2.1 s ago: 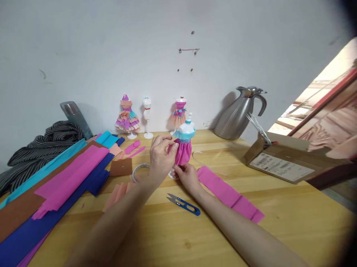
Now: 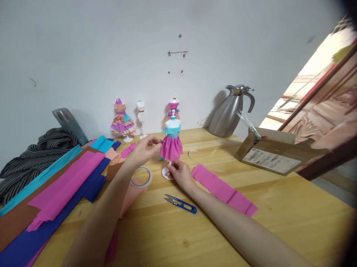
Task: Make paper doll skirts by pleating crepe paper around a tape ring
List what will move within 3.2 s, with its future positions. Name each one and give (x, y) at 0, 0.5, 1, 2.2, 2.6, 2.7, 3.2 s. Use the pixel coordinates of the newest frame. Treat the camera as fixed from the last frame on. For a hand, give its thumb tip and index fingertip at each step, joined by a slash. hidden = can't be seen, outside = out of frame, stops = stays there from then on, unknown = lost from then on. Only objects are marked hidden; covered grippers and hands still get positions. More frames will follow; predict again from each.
mini mannequin with blue top and pink skirt: (172, 142) (168, 146) (168, 141) (162, 120) (156, 118) hidden hidden
left hand: (161, 145)/(162, 145) (174, 149)/(172, 142) (161, 142)/(158, 129) (138, 134)/(140, 139) (135, 134)/(139, 139) (144, 144)/(146, 151) (163, 175)/(166, 181)
right hand: (166, 163)/(166, 167) (162, 165)/(162, 165) (160, 160)/(160, 159) (157, 132)/(159, 131) (153, 130)/(155, 129) unknown

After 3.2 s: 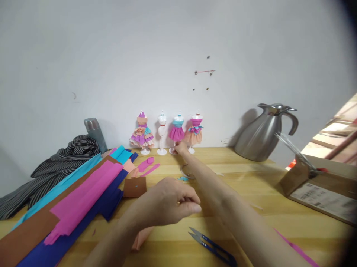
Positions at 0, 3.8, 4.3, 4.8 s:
peach crepe paper piece: (142, 238) hidden (143, 215) (125, 212)
small folded pink crepe paper: hidden outside outside (190, 260)

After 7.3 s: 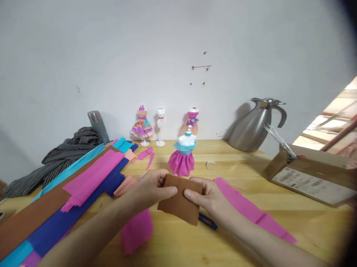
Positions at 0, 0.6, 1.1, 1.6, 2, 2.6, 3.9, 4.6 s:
white tape ring: (151, 182) (151, 182) (151, 182) (151, 182) (151, 182) (151, 182) (148, 175) (197, 189)
peach crepe paper piece: (126, 186) (126, 186) (126, 186) (126, 186) (126, 186) (126, 186) (128, 167) (170, 188)
brown crepe paper square: (181, 198) (191, 217) (173, 221) (173, 223) (168, 252) (169, 253) (172, 263) (172, 263)
small navy crepe paper piece: (115, 184) (115, 184) (115, 184) (116, 178) (117, 195) (114, 192) (103, 179) hidden
left hand: (179, 193)/(175, 187) (184, 222)/(181, 221) (124, 179)/(119, 178) (119, 169)/(117, 171) (135, 188)/(129, 183) (121, 184)/(121, 184) (110, 169)/(102, 172) (155, 183)/(163, 185)

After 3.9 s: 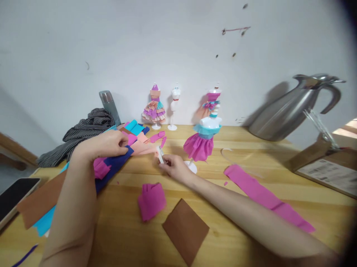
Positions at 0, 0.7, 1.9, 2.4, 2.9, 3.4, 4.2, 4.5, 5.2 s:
white tape ring: (161, 156) (222, 173) (267, 167) (260, 172) (259, 178) (267, 189) (256, 183) (256, 178) (265, 173)
peach crepe paper piece: (143, 148) (201, 170) (244, 192) (236, 195) (236, 193) (243, 207) (234, 212) (242, 228) (256, 242)
small navy crepe paper piece: (120, 158) hidden (142, 160) stops
left hand: (126, 149)/(119, 151) (174, 164)/(183, 166) (253, 166)/(229, 174) (273, 170)/(243, 181) unknown
right hand: (159, 166)/(160, 168) (228, 193)/(220, 194) (293, 198)/(273, 189) (285, 197)/(266, 189) (274, 201)/(259, 196) (286, 215)/(271, 208) (277, 209)/(264, 203) (272, 204)/(259, 199) (277, 199)/(265, 196)

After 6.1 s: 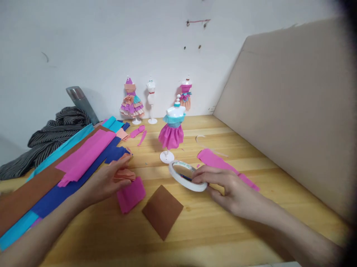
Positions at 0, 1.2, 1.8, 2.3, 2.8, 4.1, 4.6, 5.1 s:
white tape ring: (188, 176) (175, 187) (186, 172) (185, 151) (183, 150) stops
peach crepe paper piece: (124, 173) (124, 157) stops
left hand: (131, 177)/(131, 158) (164, 193)/(161, 202) (180, 178)/(177, 185) (176, 178)/(176, 181) (169, 176)/(167, 182) (171, 178)/(170, 183) (156, 167)/(147, 178) (165, 169)/(162, 172)
right hand: (212, 184)/(193, 187) (203, 177)/(184, 170) (194, 183)/(190, 190) (192, 155)/(190, 159) (193, 142)/(191, 143) unknown

